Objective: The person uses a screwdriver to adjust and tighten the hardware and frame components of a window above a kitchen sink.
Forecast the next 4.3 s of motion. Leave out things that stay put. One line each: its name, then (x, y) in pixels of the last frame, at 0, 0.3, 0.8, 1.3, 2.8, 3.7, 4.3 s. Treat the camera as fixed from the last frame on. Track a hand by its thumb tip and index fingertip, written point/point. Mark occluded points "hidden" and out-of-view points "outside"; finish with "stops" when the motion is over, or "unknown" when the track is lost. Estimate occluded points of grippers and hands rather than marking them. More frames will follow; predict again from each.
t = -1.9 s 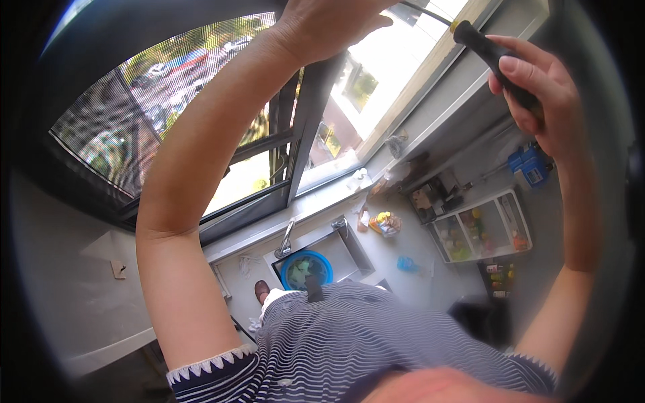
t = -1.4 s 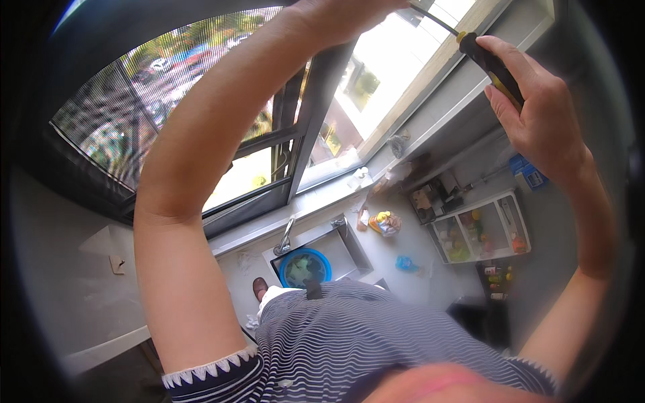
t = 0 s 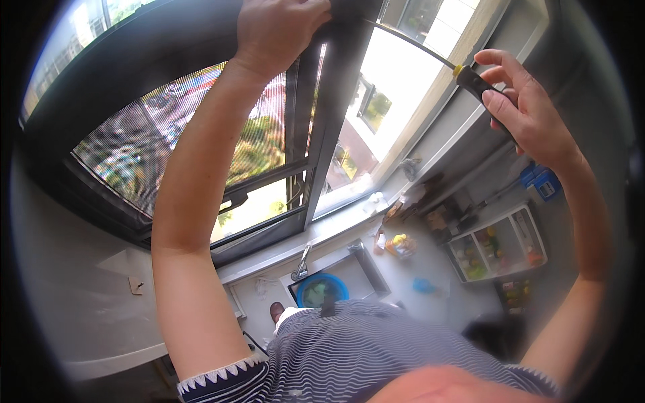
black and yellow screwdriver: (467, 77) (460, 90) (446, 92) (468, 73) (466, 77) (462, 72) (446, 89)
left hand: (328, 13)/(317, 16) (336, 13)/(326, 15) (398, 55)/(404, 45) (333, 28)/(335, 18) (357, 17)/(351, 11) (334, 18)/(329, 10) (401, 51)/(397, 56)
right hand: (486, 94)/(475, 80) (468, 123)/(464, 108) (478, 106)/(443, 105) (518, 104)/(483, 77) (495, 120)/(477, 81) (512, 89)/(477, 86) (473, 123)/(453, 86)

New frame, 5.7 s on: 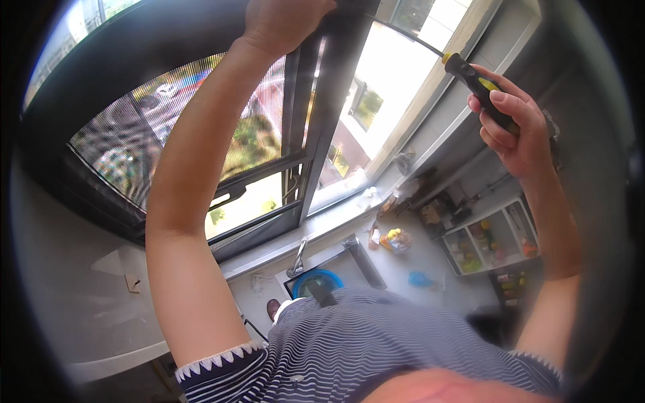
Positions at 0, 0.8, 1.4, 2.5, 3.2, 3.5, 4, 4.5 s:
black and yellow screwdriver: (456, 64) (452, 56) (449, 60) (409, 229) (392, 294) (381, 290) (378, 277) (388, 274)
left hand: (328, 6)/(314, 8) (336, 5)/(331, 6) (383, 25)/(383, 29) (312, 22)/outside (347, 227)/(348, 225) (369, 230)/(367, 229) (371, 201)/(369, 199) (364, 193)/(361, 193)
right hand: (489, 101)/(463, 75) (492, 92)/(486, 88) (478, 110)/(470, 64) (422, 240)/(416, 230) (394, 304)/(392, 303) (378, 296)/(378, 298) (379, 279)/(377, 283) (390, 276)/(387, 280)

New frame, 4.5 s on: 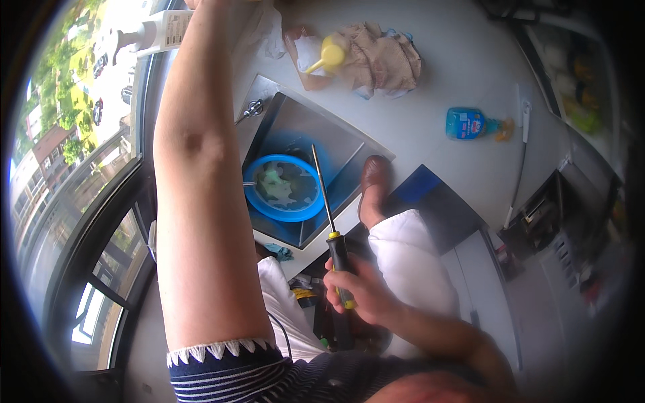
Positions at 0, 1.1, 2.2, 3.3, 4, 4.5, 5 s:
black and yellow screwdriver: (336, 243) hidden (163, 377) (131, 384) outside stops
left hand: outside (125, 363)/(122, 358) (107, 402)/(105, 401) unknown
right hand: (329, 276)/(328, 273) (244, 328)/(247, 324) (189, 390)/(187, 386) (148, 395)/(147, 388) outside stops

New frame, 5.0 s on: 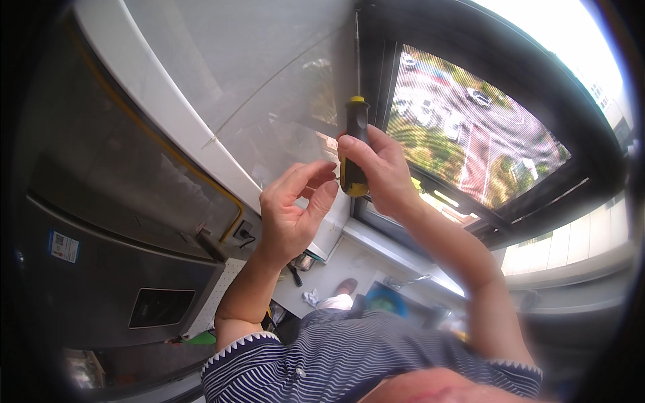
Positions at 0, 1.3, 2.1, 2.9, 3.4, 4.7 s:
black and yellow screwdriver: (357, 107) (299, 97) (296, 74) (297, 70) (295, 58) (300, 46)
left hand: (334, 188)/(329, 165) (281, 147)/(279, 113) (279, 121)/(252, 104) (286, 124)/(264, 90) (260, 114)/(259, 65) (279, 99)/(281, 64)
right hand: (342, 139)/(342, 145) (315, 92)/(307, 84) (316, 69)/(299, 88) (302, 52)/(297, 66) (303, 42)/(298, 57) (307, 30)/(305, 49)

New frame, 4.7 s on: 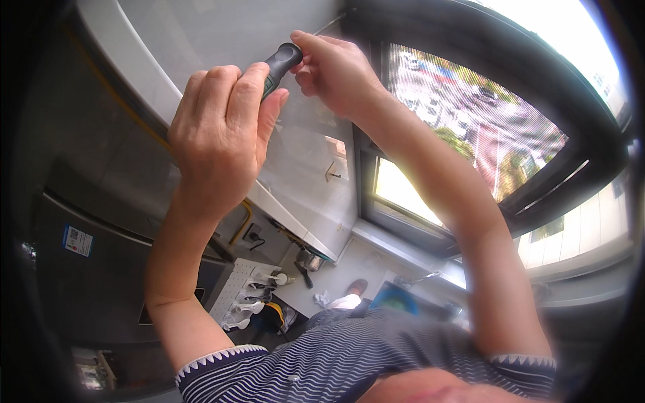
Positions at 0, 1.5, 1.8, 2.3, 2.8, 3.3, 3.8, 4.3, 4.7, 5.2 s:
black and yellow screwdriver: (288, 54) (277, 52) (275, 53) (272, 53) (275, 52) (276, 56) (275, 59) (270, 56) (274, 60) (277, 62)
left hand: (272, 100)/(270, 70) (249, 92)/(252, 66) (251, 97)/(256, 70) (248, 90)/(255, 65) (239, 99)/(249, 69) (238, 105)/(248, 74) (242, 99)/(254, 73) (237, 97)/(251, 71) (238, 107)/(251, 79) (244, 111)/(256, 83)
right hand: (296, 39)/(295, 56) (291, 34)/(287, 47) (291, 36)/(287, 48) (291, 35)/(289, 47) (292, 32)/(291, 42) (295, 32)/(292, 43) (296, 32)/(292, 43) (295, 30)/(289, 41) (298, 32)/(294, 43) (300, 35)/(297, 44)

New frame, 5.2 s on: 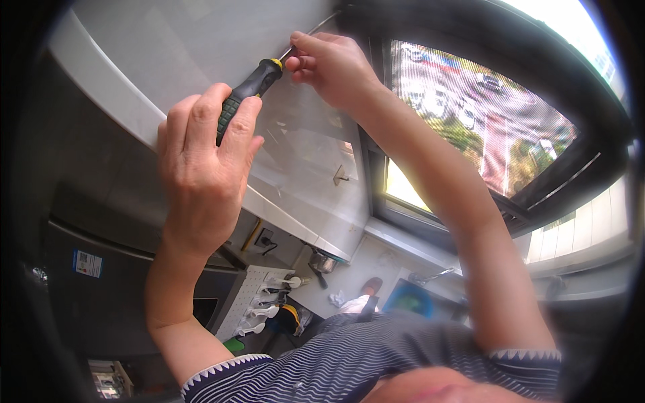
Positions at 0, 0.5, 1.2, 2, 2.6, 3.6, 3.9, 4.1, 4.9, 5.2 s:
left hand: (238, 129)/(247, 99) (240, 124)/(248, 96) (232, 118)/(246, 88) (230, 122)/(247, 88) (235, 117)/(246, 88) (236, 111)/(247, 81) (238, 117)/(254, 84) (237, 110)/(250, 79) (236, 116)/(251, 87) (239, 111)/(253, 84)
right hand: (292, 38)/(291, 48) (292, 38)/(293, 49) (294, 31)/(291, 42) (297, 30)/(294, 42) (296, 32)/(292, 42) (295, 28)/(293, 39) (299, 28)/(297, 38) stops

